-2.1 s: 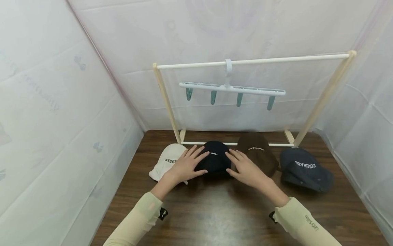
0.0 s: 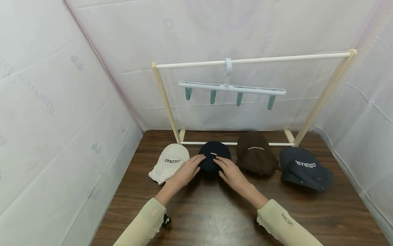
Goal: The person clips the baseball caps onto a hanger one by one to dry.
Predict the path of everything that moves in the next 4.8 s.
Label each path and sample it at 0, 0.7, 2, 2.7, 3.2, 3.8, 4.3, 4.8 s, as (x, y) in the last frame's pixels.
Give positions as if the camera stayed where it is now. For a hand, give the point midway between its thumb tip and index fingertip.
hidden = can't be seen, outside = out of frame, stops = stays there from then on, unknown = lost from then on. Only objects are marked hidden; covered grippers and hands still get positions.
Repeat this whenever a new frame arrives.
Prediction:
black baseball cap: (212, 156) (212, 156) (213, 157) (212, 156) (213, 154) (215, 152) (216, 149) (216, 147)
left hand: (198, 162) (198, 160) (203, 151) (202, 148) (203, 146) (204, 141) stops
right hand: (211, 166) (213, 163) (215, 154) (215, 150) (217, 147) (216, 143) (218, 139) (219, 136)

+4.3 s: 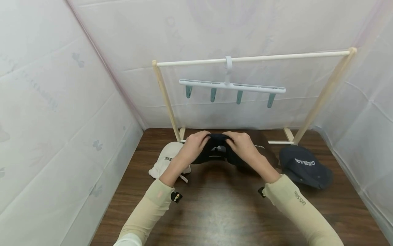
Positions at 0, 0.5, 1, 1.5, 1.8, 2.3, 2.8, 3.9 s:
black baseball cap: (216, 147) (217, 145) (216, 140) (217, 137) (218, 135) (218, 131) (218, 128) (215, 126)
left hand: (206, 137) (204, 137) (203, 131) (205, 127) (206, 124) (207, 119) (207, 114) (205, 90)
right hand: (219, 137) (219, 134) (219, 130) (218, 126) (219, 124) (220, 120) (222, 115) (222, 114)

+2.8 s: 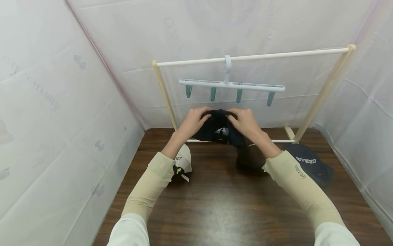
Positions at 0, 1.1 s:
left hand: (207, 113) (205, 89)

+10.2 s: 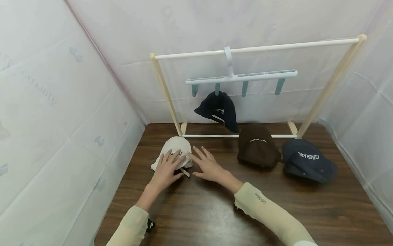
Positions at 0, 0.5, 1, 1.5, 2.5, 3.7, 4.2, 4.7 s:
left hand: (179, 166) (170, 166) (166, 165) (165, 166) (165, 166) (161, 163) stops
right hand: (185, 163) (177, 163) (172, 162) (170, 162) (171, 162) (173, 159) stops

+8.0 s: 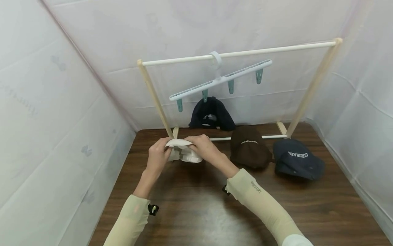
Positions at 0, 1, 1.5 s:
white baseball cap: (182, 149) (184, 141) (182, 139)
left hand: (168, 142) (170, 131) (170, 127)
right hand: (179, 143) (182, 131) (177, 127)

